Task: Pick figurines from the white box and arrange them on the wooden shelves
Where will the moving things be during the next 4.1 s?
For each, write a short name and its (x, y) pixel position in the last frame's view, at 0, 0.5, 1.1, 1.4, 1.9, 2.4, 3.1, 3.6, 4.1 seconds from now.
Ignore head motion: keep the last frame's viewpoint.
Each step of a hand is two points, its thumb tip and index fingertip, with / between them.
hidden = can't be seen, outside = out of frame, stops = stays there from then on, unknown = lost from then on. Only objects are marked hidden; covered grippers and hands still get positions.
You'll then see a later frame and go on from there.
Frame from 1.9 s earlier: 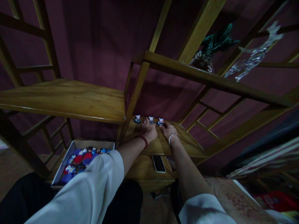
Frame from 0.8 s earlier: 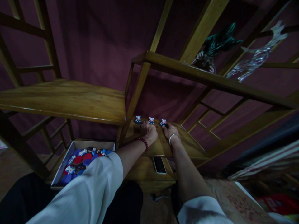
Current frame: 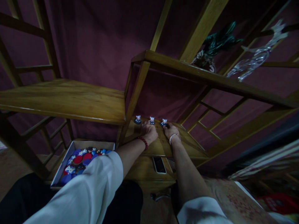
left hand: (155, 133)/(154, 128) (155, 132)/(154, 129) (156, 132)/(154, 130) (156, 133)/(154, 129) (157, 139)/(155, 135) (153, 146)/(153, 142) (147, 153)/(150, 148) (144, 148)/(144, 141) (144, 139)/(143, 132)
right hand: (164, 126)/(165, 124) (164, 127)/(165, 124) (164, 127)/(165, 124) (164, 127)/(165, 123) (166, 128)/(167, 126) (158, 129)/(158, 128) (150, 135)/(149, 133) (160, 131)/(162, 128) (161, 127)/(166, 123)

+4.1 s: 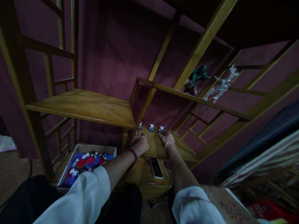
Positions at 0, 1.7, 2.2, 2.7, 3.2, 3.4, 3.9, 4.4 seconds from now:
left hand: (146, 143)/(144, 137) (148, 142)/(146, 137) (149, 147)/(149, 143) (147, 157)/(149, 154) (140, 171)/(145, 159) (135, 174)/(141, 164) (117, 181)/(122, 174) (88, 182)/(93, 177)
right hand: (159, 133)/(163, 130) (159, 132)/(163, 130) (161, 136)/(162, 134) (155, 143)/(155, 141) (145, 157)/(142, 152) (139, 162)/(138, 155) (118, 175)/(114, 168) (105, 177)/(101, 172)

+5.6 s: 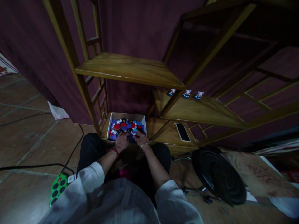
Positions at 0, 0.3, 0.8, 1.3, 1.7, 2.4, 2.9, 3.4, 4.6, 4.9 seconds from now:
left hand: (127, 139)/(130, 136) (127, 139)/(130, 136) (127, 139)/(131, 135) (127, 139)/(130, 131) (126, 139)/(130, 131) (127, 140)/(131, 132) (127, 140)/(131, 134) (124, 137)/(128, 134) (116, 135)/(120, 128) (116, 135)/(120, 128)

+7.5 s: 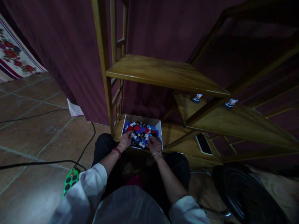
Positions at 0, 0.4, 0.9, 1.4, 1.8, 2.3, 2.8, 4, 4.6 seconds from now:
small white figurine with dark base: hidden hidden (133, 136) (135, 137) (136, 137) (137, 137) stops
left hand: (131, 137)/(134, 132) (131, 137)/(134, 132) (131, 136)/(134, 132) (133, 136)/(135, 131) (135, 137)/(136, 132) (137, 137)/(137, 134) (138, 137)/(138, 136) (140, 136)/(140, 135) (140, 137)/(140, 135)
right hand: (148, 139)/(149, 138) (147, 139)/(147, 139) (142, 140)/(141, 138) (140, 138)/(138, 135) (139, 139)/(138, 134) (138, 139)/(138, 134) (140, 138)/(139, 135) stops

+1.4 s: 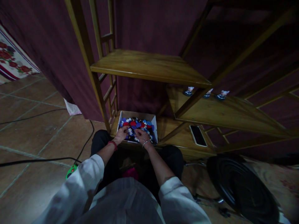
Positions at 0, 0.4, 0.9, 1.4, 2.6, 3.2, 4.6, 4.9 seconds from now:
left hand: (129, 131)/(131, 127) (131, 131)/(132, 127) (132, 132)/(133, 129) (133, 131)/(133, 131) (135, 131)/(135, 130) stops

